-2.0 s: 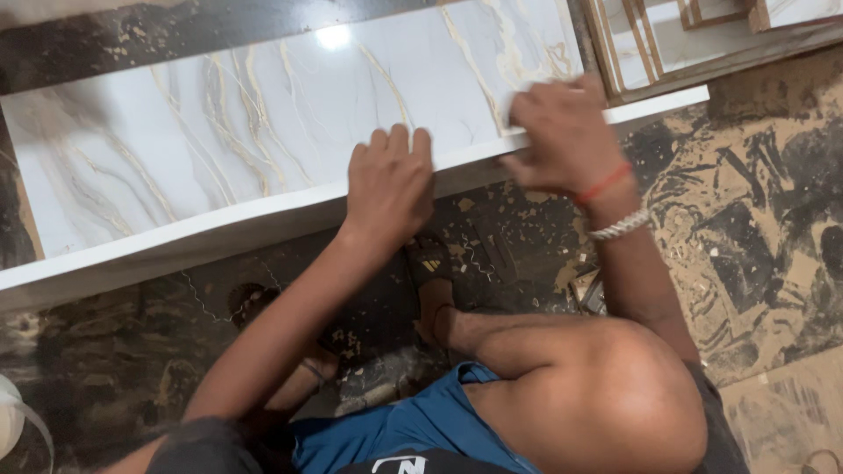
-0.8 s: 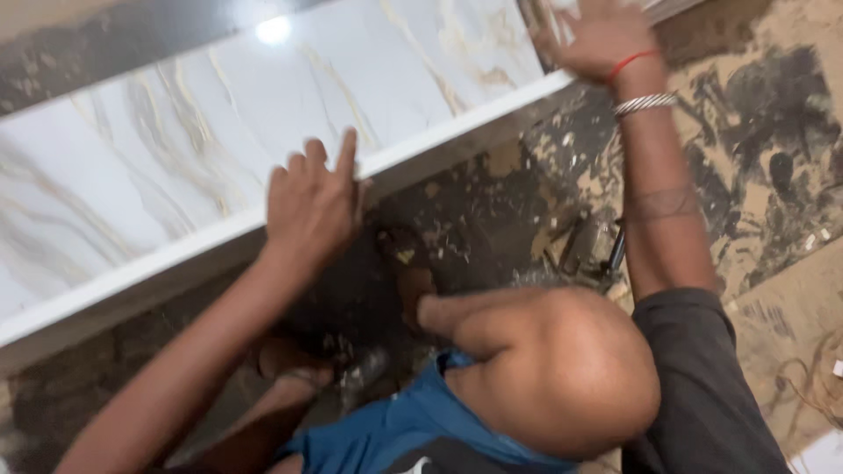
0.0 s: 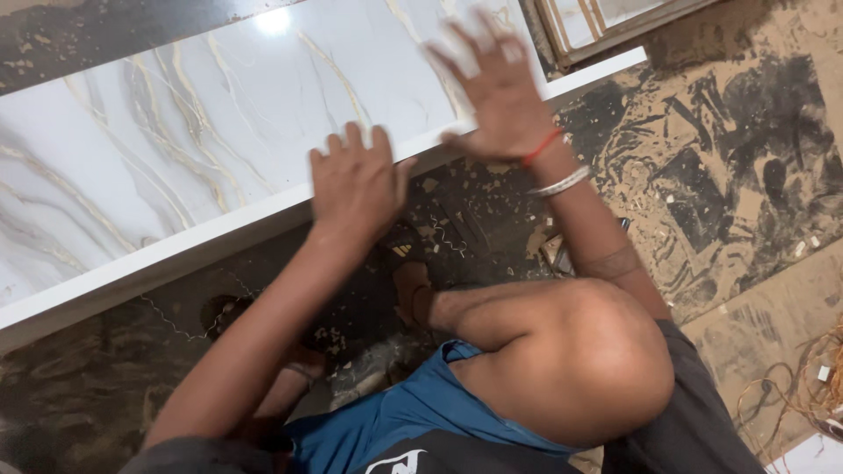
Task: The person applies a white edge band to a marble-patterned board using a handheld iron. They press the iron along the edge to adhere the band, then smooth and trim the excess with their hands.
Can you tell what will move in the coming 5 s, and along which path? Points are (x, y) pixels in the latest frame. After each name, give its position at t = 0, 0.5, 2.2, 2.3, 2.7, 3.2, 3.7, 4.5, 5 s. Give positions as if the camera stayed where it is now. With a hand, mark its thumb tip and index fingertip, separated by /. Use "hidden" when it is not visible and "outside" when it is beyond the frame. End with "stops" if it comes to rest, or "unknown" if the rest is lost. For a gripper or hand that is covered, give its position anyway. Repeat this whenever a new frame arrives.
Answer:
long marble-patterned board: (283, 221) (332, 193) (313, 194) (313, 193) (307, 200) (309, 202) (314, 199) (199, 230) (255, 203)
white edge band strip: (283, 201) (325, 180) (314, 179) (314, 181) (309, 188) (310, 191) (314, 188) (186, 217) (221, 192)
left hand: (407, 166)/(371, 156) (327, 193)/(289, 177) (296, 206)/(279, 148) (295, 206)/(280, 149) (292, 208)/(282, 146) (297, 208)/(291, 146) (304, 219)/(294, 143) (311, 172)/(309, 117) (384, 160)/(356, 131)
right hand: (434, 133)/(431, 42) (583, 11)/(587, 4) unknown

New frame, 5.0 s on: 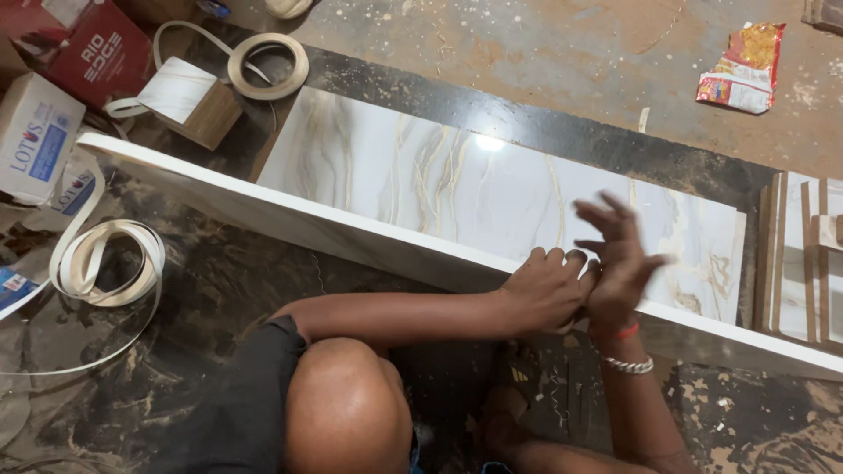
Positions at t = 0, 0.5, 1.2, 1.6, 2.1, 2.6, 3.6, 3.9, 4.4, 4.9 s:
long marble-patterned board: (461, 270) (434, 265) (419, 265) (431, 268) (542, 308) (565, 306) (589, 317) (618, 325) (704, 348) (690, 336)
white edge band strip: (448, 248) (427, 245) (411, 245) (423, 249) (432, 261) (497, 266) (508, 269) (497, 261) (583, 300) (588, 298)
left hand: (578, 313)/(572, 279) (517, 298)/(509, 260) (490, 286)/(502, 234) (389, 251)/(398, 233) (497, 284)/(505, 280) (623, 314)/(631, 303) (689, 332)/(689, 319) (559, 298)/(573, 283) (659, 340)/(678, 329) (636, 323)/(654, 322)
right hand: (642, 256)/(588, 191) (696, 335)/(755, 282) (687, 344)/(744, 311) (586, 319)/(597, 294) (701, 378)/(707, 354) (736, 356)/(753, 338) (739, 367)/(758, 346) (732, 360)/(752, 345) (728, 366)/(771, 341) outside

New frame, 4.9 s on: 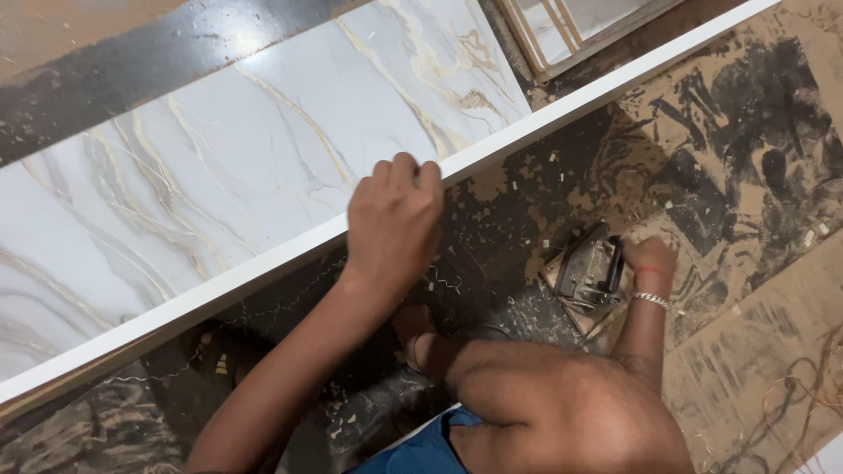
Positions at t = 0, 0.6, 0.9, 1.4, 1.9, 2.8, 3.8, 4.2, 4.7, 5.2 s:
long marble-patterned board: (448, 178) (410, 200) (415, 197) (421, 191) (409, 199) (387, 220) (352, 244) (356, 241) (296, 279) (343, 252)
white edge band strip: (342, 225) (304, 251) (314, 246) (314, 249) (304, 254) (325, 243) (297, 261) (298, 260) (283, 269) (276, 260)
metal iron with black handle: (590, 267) (583, 268) (611, 222) (547, 127) (480, 162) (551, 127) (466, 165) (538, 130) (318, 248) (451, 170)
left hand: (401, 205)/(412, 193) (368, 229)/(386, 214) (382, 218)/(397, 205) (387, 219)/(392, 219) (364, 231)/(376, 219) (312, 254)/(308, 253) (292, 274)/(282, 277) (289, 271)/(277, 277) (278, 289)/(266, 283) (265, 277)/(260, 276)
right hand: (616, 221)/(636, 239) (608, 226)/(604, 211) (676, 192)/(690, 154) (605, 36)/(587, 22) (516, 72)/(491, 56) (607, 28)/(582, 17) (502, 77)/(489, 52) (587, 42)/(578, 19) (323, 168)/(302, 128) (483, 78)/(461, 57)

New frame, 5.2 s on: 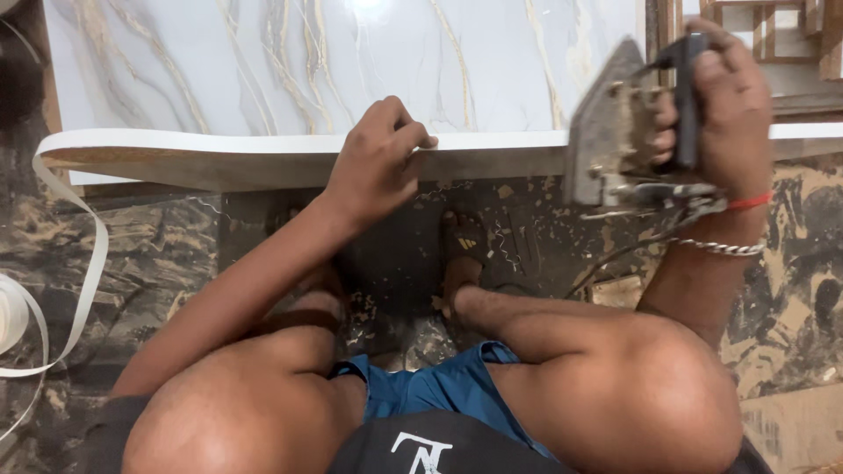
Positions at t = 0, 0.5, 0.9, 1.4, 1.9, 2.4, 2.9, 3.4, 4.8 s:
long marble-patterned board: (501, 161) (506, 157) (456, 162) (427, 161) (427, 162) (444, 162) (502, 155) (500, 159) (453, 156)
white edge band strip: (441, 141) (446, 147) (437, 148) (422, 145) (322, 143) (434, 145) (445, 137) (438, 151) (349, 147)
metal iron with black handle: (630, 132) (703, 134) (527, 133) (484, 136) (483, 130) (506, 138) (650, 134) (673, 134) (680, 141)
left hand: (421, 152)/(422, 147) (407, 151)/(420, 150) (403, 153)/(408, 156) (398, 154)/(402, 154) (407, 151)/(407, 145) (411, 155)/(404, 144) (431, 150)/(416, 127) (394, 165)/(394, 165) (314, 157)/(321, 150)
right hand: (708, 61)/(689, 40) (800, 69)/(781, 49) (582, 59)/(562, 26) (526, 60)/(509, 30) (524, 50)/(510, 25) (556, 66)/(540, 38) (744, 67)/(718, 64) (771, 65)/(745, 60) (785, 76)/(740, 122)

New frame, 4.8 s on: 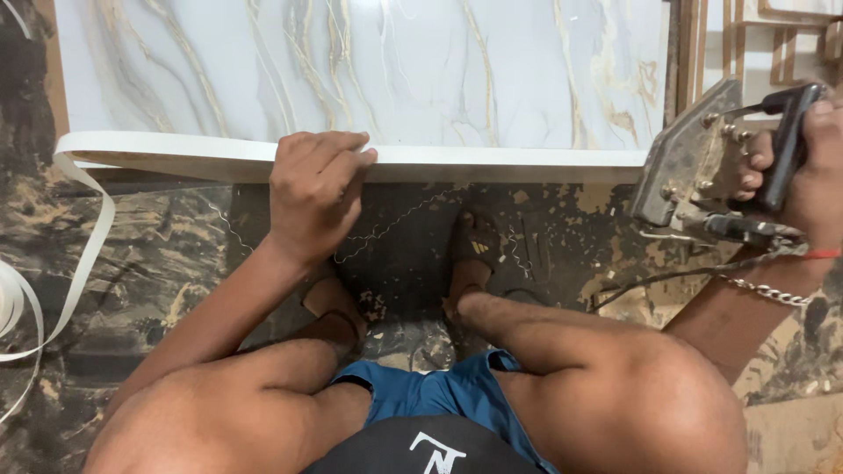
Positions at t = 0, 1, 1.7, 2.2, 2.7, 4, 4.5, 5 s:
long marble-patterned board: (501, 171) (422, 171) (572, 173) (610, 179) (502, 174) (603, 173) (624, 171) (666, 174)
white edge band strip: (395, 155) (340, 151) (441, 159) (381, 157) (382, 156) (373, 157) (373, 154) (395, 155)
metal iron with black handle: (709, 165) (483, 146) (665, 151) (453, 152) (574, 148) (435, 148) (437, 147) (514, 152)
left hand: (359, 162)/(368, 157) (326, 151)/(306, 162) (426, 157)/(417, 167) (366, 169)/(362, 166) (354, 169)/(362, 156) (366, 164)/(358, 159) (363, 167)/(360, 149) (381, 165)/(371, 147)
right hand: (821, 112)/(770, 151) (528, 60)/(510, 44) (759, 94)/(733, 100) (501, 74)/(482, 47) (653, 72)/(635, 51) (463, 72)/(449, 35) (461, 69)/(444, 38) (560, 76)/(540, 42)

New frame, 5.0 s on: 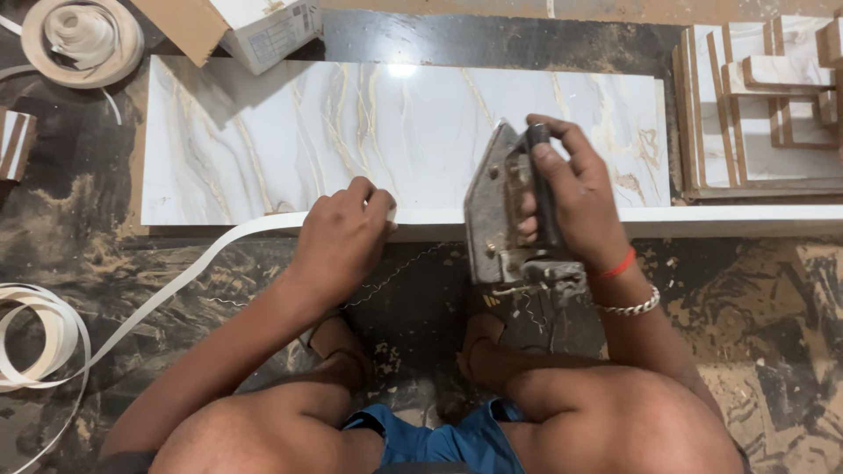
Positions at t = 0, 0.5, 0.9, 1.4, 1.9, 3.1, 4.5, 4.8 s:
long marble-patterned board: (639, 228) (544, 230) (531, 230) (549, 234) (518, 237) (470, 250) stops
white edge band strip: (406, 215) (404, 219) (398, 218) (227, 240) (178, 244) (162, 272) (97, 341) (65, 431)
metal iron with black handle: (508, 211) (612, 209) (597, 205) (418, 207) (403, 204) (326, 211) (302, 217) (300, 219)
left hand: (393, 223)/(385, 208) (385, 225)/(383, 215) (371, 226)/(376, 220) (350, 227)/(346, 214) (289, 214)/(285, 221) (296, 223)/(293, 223) (197, 249)/(199, 248) (178, 245)/(148, 226)
right hand: (541, 148)/(525, 122) (677, 148)/(655, 126) (659, 141)/(639, 122) (443, 141)/(431, 121) (422, 137)/(407, 123) (327, 139)/(319, 119) (298, 147)/(293, 127) (292, 148)/(289, 131)

